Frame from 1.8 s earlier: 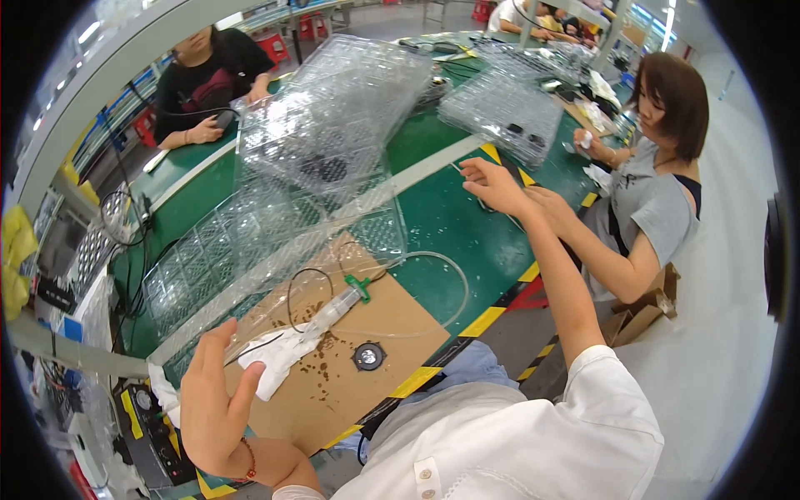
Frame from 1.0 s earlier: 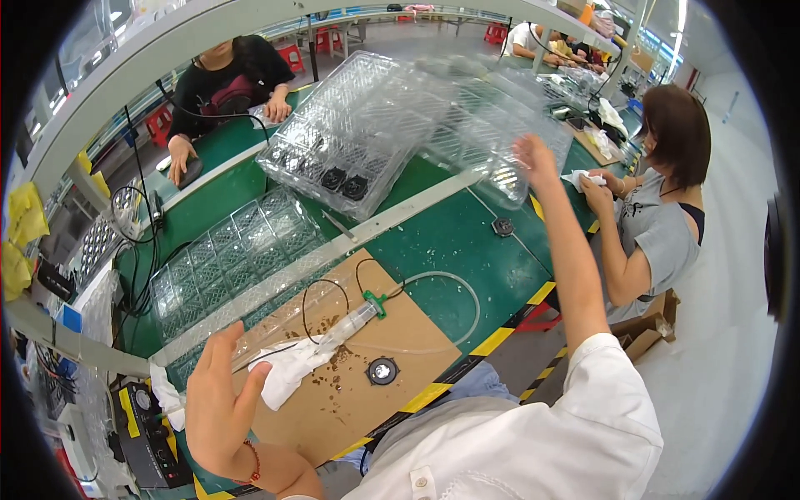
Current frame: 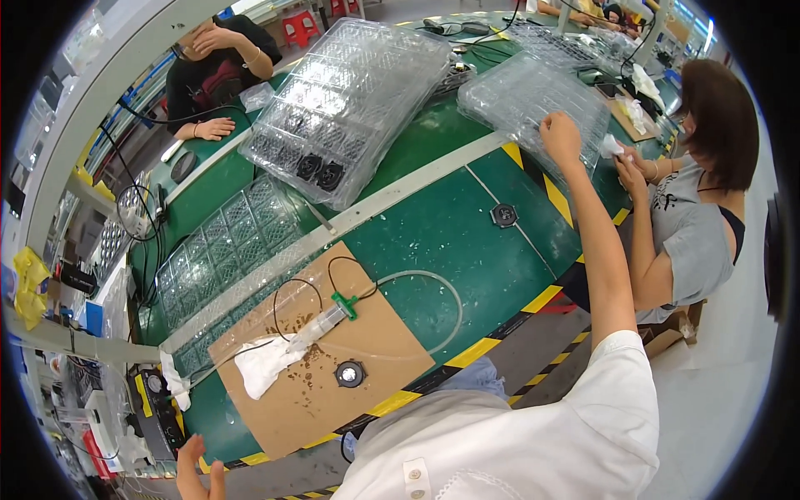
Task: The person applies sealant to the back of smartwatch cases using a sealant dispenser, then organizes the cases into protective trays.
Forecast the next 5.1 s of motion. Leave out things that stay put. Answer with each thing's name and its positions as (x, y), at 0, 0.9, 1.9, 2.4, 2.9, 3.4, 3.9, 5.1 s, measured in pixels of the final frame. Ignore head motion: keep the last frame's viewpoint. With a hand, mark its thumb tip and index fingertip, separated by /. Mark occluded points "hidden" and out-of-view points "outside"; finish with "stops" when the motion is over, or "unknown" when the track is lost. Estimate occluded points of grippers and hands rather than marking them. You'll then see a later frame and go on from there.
stack of clear trays with black watch cases: (344, 110) (344, 110) (341, 106) (343, 103) (355, 106) (320, 152) (237, 268) (175, 337)
left hand: (220, 468)/(200, 446) outside/(244, 499) outside outside outside/(224, 496) (301, 381)/(282, 315) (242, 434)/(227, 369) (195, 420)/(197, 409)
right hand: (542, 124)/(544, 123) (535, 132)/(540, 112) (359, 137)/(357, 136) (371, 136)/(373, 134) (412, 129)/(405, 119) (433, 170)/(410, 159) (356, 218)/(335, 209) (203, 329)/(238, 325)

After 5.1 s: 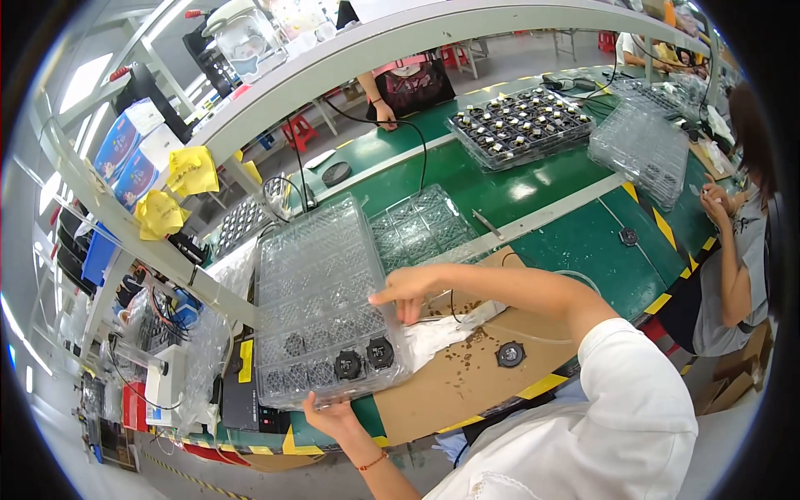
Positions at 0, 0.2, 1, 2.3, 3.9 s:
left hand: (309, 392)/(309, 386) (307, 384)/(310, 380) (473, 434)/(483, 406) (515, 452)/(524, 435) (507, 448)/(525, 433)
right hand: (369, 298)/(394, 309) (390, 268)/(392, 269) (636, 288)/(632, 273) (561, 208)/(555, 204) unknown

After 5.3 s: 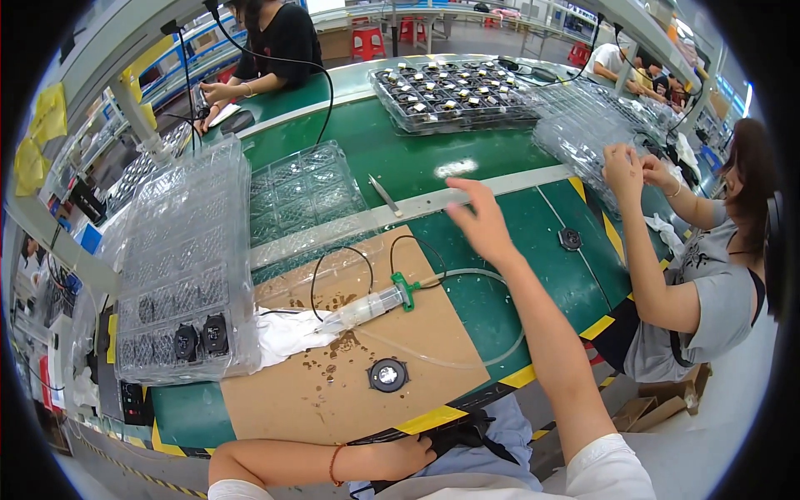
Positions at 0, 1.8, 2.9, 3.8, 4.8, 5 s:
left hand: (407, 462)/(422, 453) (419, 449)/(432, 440) (405, 455)/(423, 448) (407, 454)/(425, 446) stops
right hand: (451, 210)/(452, 182) (478, 152)/(511, 87) (434, 233)/(429, 229) (428, 241)/(424, 235) (673, 415)/(651, 436) (497, 206)/(500, 216)

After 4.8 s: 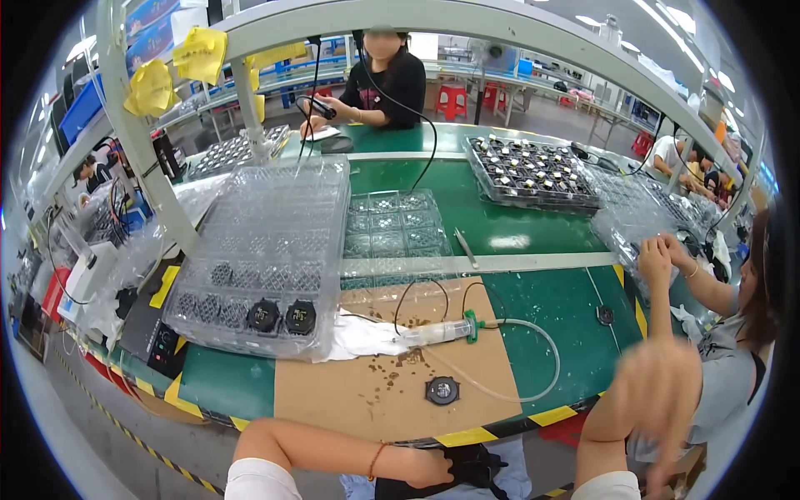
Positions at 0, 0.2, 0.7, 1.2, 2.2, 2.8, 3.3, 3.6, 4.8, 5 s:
metal tweezers: (466, 247) (466, 247) (466, 247) (466, 247) (466, 247) (462, 241) (538, 260) (531, 275) (524, 278) (523, 279)
right hand: (664, 408)/(648, 428) (548, 274)/(549, 282) (568, 267)/(567, 264) (562, 271)/(561, 267) (544, 274)/(539, 270) (468, 249)/(478, 245) (526, 263)/(526, 261) (521, 272)/(523, 271) (513, 276)/(518, 277) (512, 276)/(518, 277)

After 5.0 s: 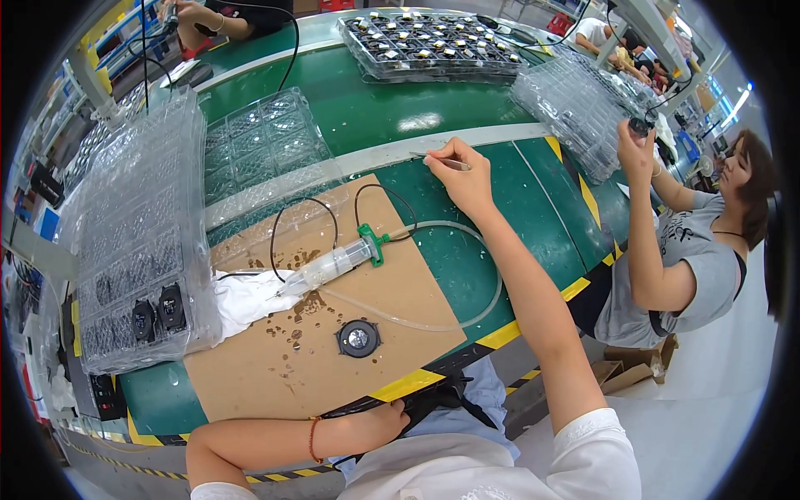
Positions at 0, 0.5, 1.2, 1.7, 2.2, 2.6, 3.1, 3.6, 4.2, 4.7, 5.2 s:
metal tweezers: (444, 161) (442, 160) (443, 164) (438, 163) (452, 150) (462, 156) (459, 160) stops
right hand: (430, 159)/(438, 159) (428, 158)/(434, 157) (429, 162)/(436, 160) (425, 160)/(433, 161) (438, 145)/(446, 141) (450, 149)/(455, 148) (444, 155)/(445, 152) (447, 158)/(442, 158) (446, 161)/(436, 164) stops

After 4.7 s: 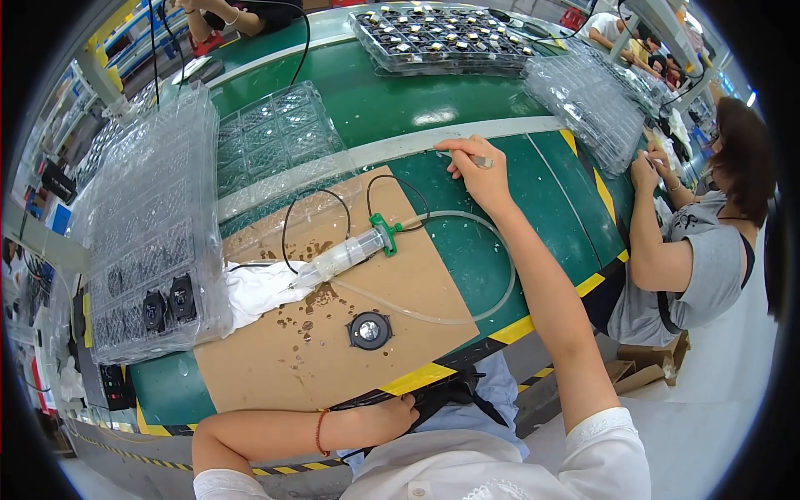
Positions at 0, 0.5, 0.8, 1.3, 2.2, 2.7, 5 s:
metal tweezers: (468, 157) (471, 156) (479, 151) (466, 162) (464, 173) (462, 181) (462, 181)
left hand: (388, 423)/(400, 410) (388, 424)/(400, 412) (391, 423)/(403, 410) (384, 424)/(396, 414) (650, 279)/(664, 260) (635, 326)/(640, 304) (239, 238)/(225, 238)
right hand: (457, 153)/(441, 149) (455, 149)/(445, 152) (462, 147)/(455, 155) (462, 147)/(457, 159) (682, 283)/(705, 290) (702, 274)/(717, 277) (328, 134)/(340, 122)

